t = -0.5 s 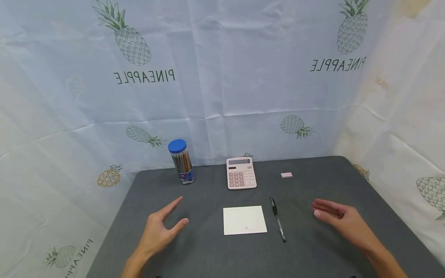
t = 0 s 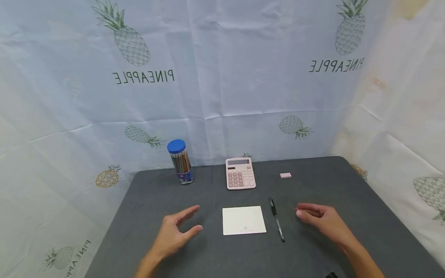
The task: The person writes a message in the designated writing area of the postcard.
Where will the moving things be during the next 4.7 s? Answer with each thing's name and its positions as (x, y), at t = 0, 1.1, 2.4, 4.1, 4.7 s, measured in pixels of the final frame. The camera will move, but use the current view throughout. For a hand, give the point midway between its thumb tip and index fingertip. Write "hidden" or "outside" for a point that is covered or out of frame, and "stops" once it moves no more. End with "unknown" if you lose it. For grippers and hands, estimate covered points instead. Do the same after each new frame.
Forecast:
clear pen with black grip: (277, 222) (278, 223) (264, 226) (291, 217) (286, 212)
black pen cap: (272, 204) (272, 204) (239, 222) (203, 220) (203, 213)
left hand: (199, 220) (224, 227) (239, 226) (210, 228) (208, 218)
right hand: (300, 212) (276, 222) (258, 230) (277, 221) (274, 211)

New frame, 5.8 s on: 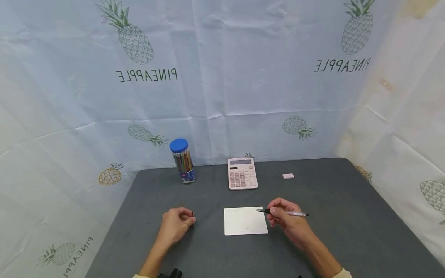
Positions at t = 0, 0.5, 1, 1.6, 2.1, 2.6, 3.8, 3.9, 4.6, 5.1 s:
clear pen with black grip: (283, 212) (281, 212) (277, 205) (260, 202) (248, 208) (245, 211) stops
left hand: (193, 221) (189, 219) (206, 213) (227, 223) (227, 228) stops
right hand: (270, 212) (268, 212) (263, 205) (247, 204) (237, 211) (236, 214) stops

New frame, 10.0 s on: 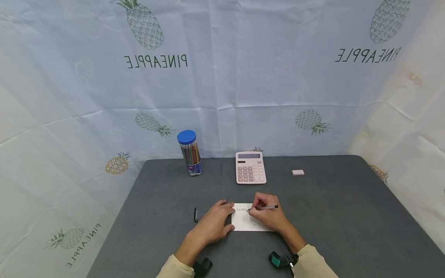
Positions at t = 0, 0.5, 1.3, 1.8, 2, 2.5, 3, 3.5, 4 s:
clear pen with black grip: (262, 208) (265, 207) (264, 208) (264, 207) (263, 207) (259, 207) (257, 209) (255, 211) (254, 211)
right hand: (254, 212) (256, 211) (255, 212) (255, 210) (253, 210) (247, 211) (246, 213) stops

